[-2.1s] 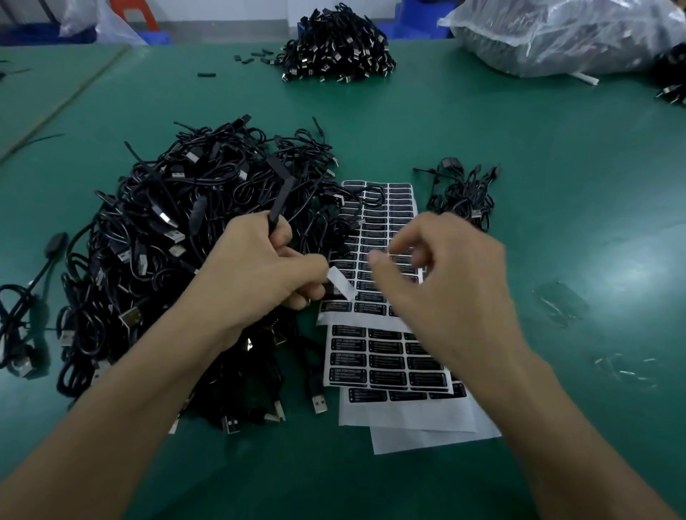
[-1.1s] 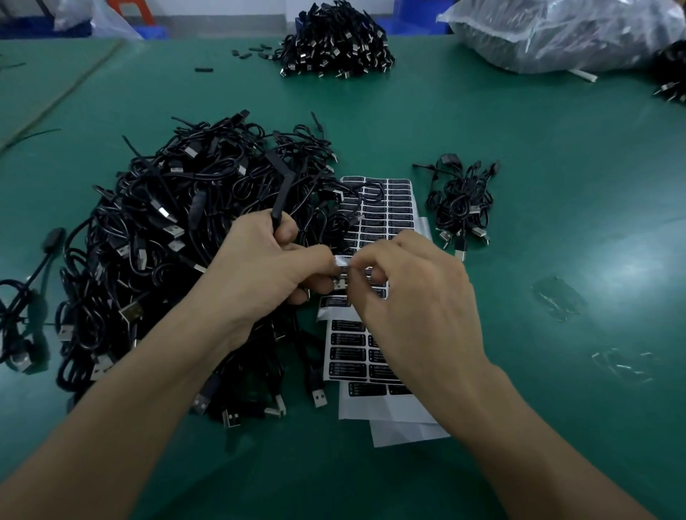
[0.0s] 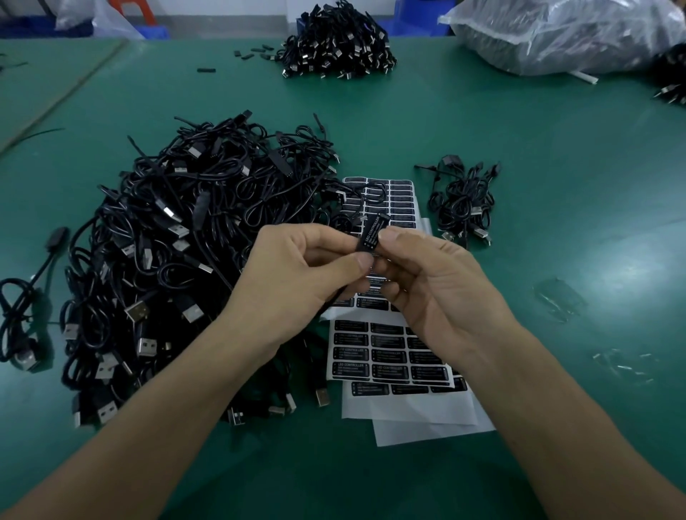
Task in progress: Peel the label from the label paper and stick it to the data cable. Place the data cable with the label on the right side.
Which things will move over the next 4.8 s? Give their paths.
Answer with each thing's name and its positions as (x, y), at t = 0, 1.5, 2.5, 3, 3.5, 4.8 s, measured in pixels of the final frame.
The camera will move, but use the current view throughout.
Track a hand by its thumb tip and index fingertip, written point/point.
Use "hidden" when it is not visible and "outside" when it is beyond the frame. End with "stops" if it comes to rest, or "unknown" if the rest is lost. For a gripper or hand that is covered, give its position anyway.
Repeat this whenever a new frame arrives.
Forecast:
black USB data cable: (319, 313) (324, 316) (326, 316) (328, 316) (327, 317) (303, 308)
left hand: (369, 261)/(368, 252) (376, 268)/(366, 256) (382, 270)/(367, 260) (383, 273)/(367, 260) (375, 270)/(370, 263) (311, 192)/(313, 214)
right hand: (380, 238)/(373, 238) (366, 249)/(368, 252) (368, 252)/(370, 256) (368, 252)/(372, 257) (367, 247)/(400, 241) (292, 323)/(294, 321)

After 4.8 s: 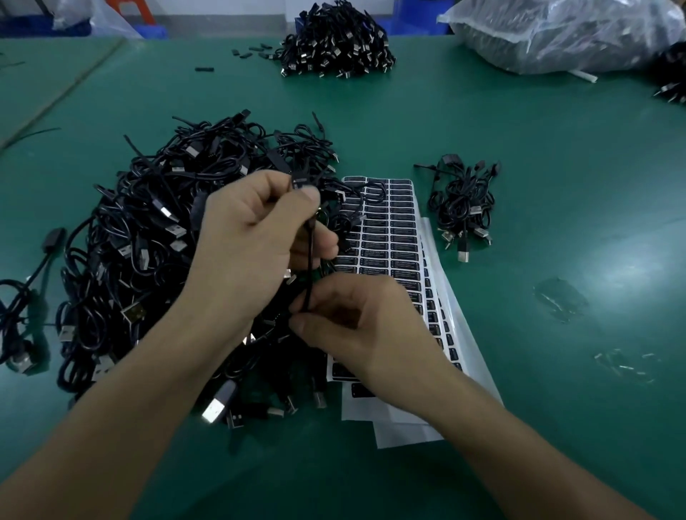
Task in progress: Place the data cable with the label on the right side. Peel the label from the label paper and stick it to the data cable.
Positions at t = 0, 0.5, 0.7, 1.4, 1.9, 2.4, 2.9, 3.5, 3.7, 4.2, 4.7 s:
black USB data cable: (302, 309) (371, 280) (478, 192) (480, 201) stops
black USB data cable: hidden hidden hidden hidden hidden hidden (290, 357) (285, 360) (288, 357) (270, 373) (265, 391)
left hand: (310, 191)/(312, 213) (220, 140)/(263, 163) (275, 180)/(285, 198) (345, 255)/(310, 227) (321, 239)/(323, 233) (368, 356)/(378, 349) (334, 288)/(306, 296) (314, 256)/(319, 223) (316, 261)/(320, 259) (335, 233)/(342, 262) (355, 244)/(347, 268)
right hand: (291, 324)/(293, 322) (359, 239)/(347, 224) (470, 164)/(463, 173) (405, 198)/(399, 199) (363, 242)/(353, 258) (367, 229)/(357, 226) (384, 236)/(380, 244) (374, 273)/(409, 238) (374, 280)/(415, 229) (400, 253)/(424, 263) (404, 249)/(405, 265)

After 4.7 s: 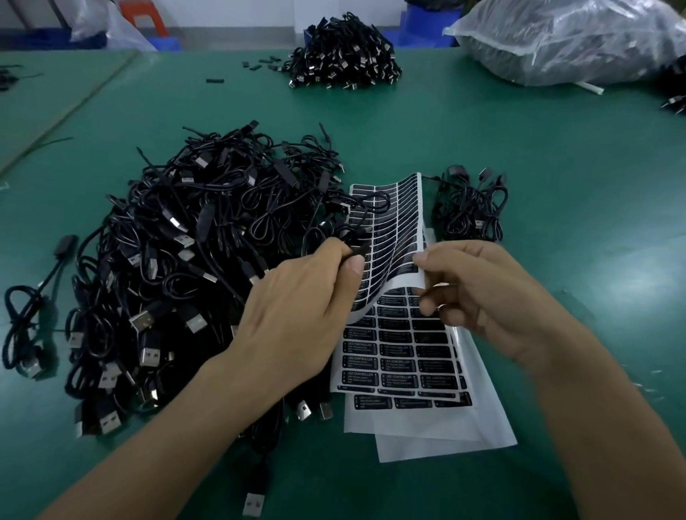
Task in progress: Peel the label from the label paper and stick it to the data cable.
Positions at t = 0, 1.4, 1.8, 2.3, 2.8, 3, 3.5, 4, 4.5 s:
sheet of black labels: (386, 247) (389, 256) (387, 231) stops
black USB data cable: (268, 402) (287, 382) (287, 382) (288, 384) (293, 381) (291, 384) (295, 385) (325, 370) (338, 379)
small black label: hidden (361, 274) (356, 272) (379, 256) (385, 246) (380, 248) stops
left hand: (360, 256)/(351, 279) (335, 271)/(302, 267) (337, 272)/(306, 268) (306, 225)/(335, 274) (347, 250)/(365, 258) (352, 250)/(361, 290) (358, 266)/(378, 280) (362, 267)/(374, 264) (371, 281)/(375, 267)
right hand: (408, 261)/(409, 277) (412, 267)/(437, 291) (354, 294)/(364, 280) (378, 259)/(379, 272) (387, 254)/(396, 264) (381, 255)/(380, 256) (383, 254)/(374, 251) (376, 252)/(375, 257) (374, 253)/(370, 257)

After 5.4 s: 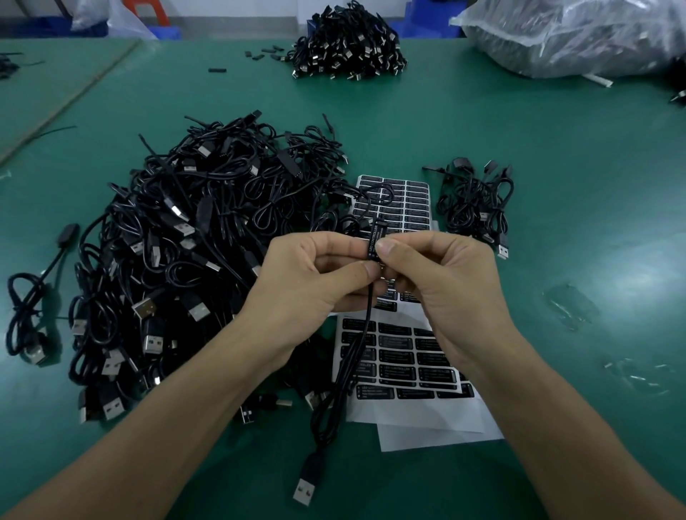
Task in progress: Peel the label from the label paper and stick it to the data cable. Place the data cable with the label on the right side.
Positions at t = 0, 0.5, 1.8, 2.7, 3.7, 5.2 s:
black USB data cable: (347, 373) (348, 373) (357, 378) (355, 378) (311, 312) (479, 190)
left hand: (377, 269)/(379, 258) (378, 269)/(379, 258) (384, 276)/(384, 263) (376, 271)/(380, 264) (289, 174)/(294, 210) (287, 249)/(304, 225)
right hand: (378, 246)/(377, 248) (380, 246)/(380, 250) (378, 246)/(383, 253) (369, 250)/(375, 250) (293, 339)/(300, 322) (364, 195)/(380, 232)

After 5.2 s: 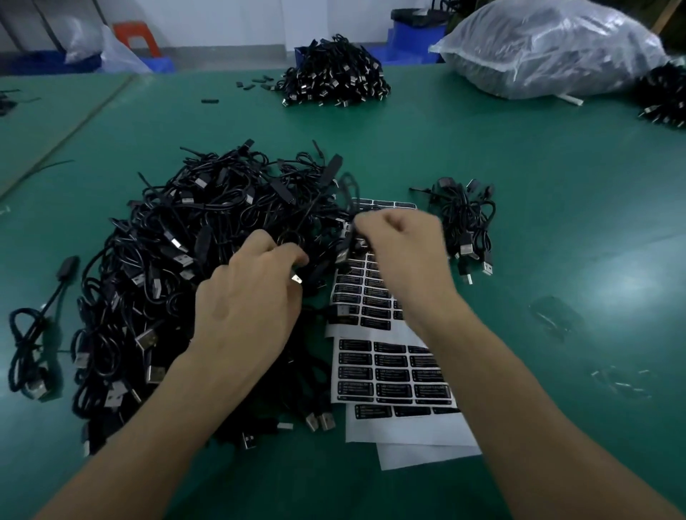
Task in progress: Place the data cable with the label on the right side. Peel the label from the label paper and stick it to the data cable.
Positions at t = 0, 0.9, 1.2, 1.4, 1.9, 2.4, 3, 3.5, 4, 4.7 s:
black USB data cable: (348, 214) (419, 211) (344, 260) (261, 214) (321, 242) (333, 265) (326, 288) (332, 300) (344, 320) (340, 313)
left hand: (283, 274)/(299, 250) (294, 267)/(287, 239) (284, 254)/(284, 237) (265, 211)/(260, 187) (312, 253)/(324, 218) (320, 288)/(321, 292) (360, 263)/(365, 305) (360, 280)/(368, 297) (362, 318)/(377, 303) (396, 336)/(372, 291)
right hand: (355, 220)/(371, 255) (422, 223)/(414, 239) (353, 265)/(352, 290) (326, 261)/(330, 286) (365, 222)/(349, 236) (402, 242)/(404, 251) (355, 286)/(356, 265) (439, 242)/(432, 238) (450, 231)/(440, 234) (442, 228)/(443, 231)

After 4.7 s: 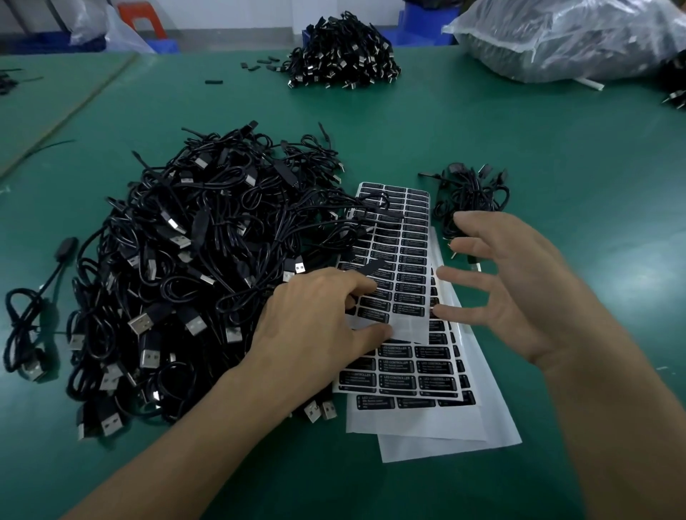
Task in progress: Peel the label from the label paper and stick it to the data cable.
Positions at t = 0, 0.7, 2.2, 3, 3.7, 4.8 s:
sheet of black labels: (393, 261) (392, 249) (382, 242) stops
black USB data cable: (343, 300) (344, 293) (313, 277) (314, 277) (322, 267) (333, 315)
small black label: hidden hidden (357, 275) (359, 278) (382, 241) (379, 249)
left hand: (401, 325)/(378, 278) (393, 321)/(377, 280) (349, 263)/(351, 255) (354, 265)/(354, 255) (339, 243)/(338, 228) (381, 276)/(378, 262)
right hand: (454, 212)/(455, 215) (381, 292)/(394, 295) (355, 278)/(380, 278) (342, 292)/(369, 285) (379, 246)/(378, 255) (381, 245)/(378, 256)

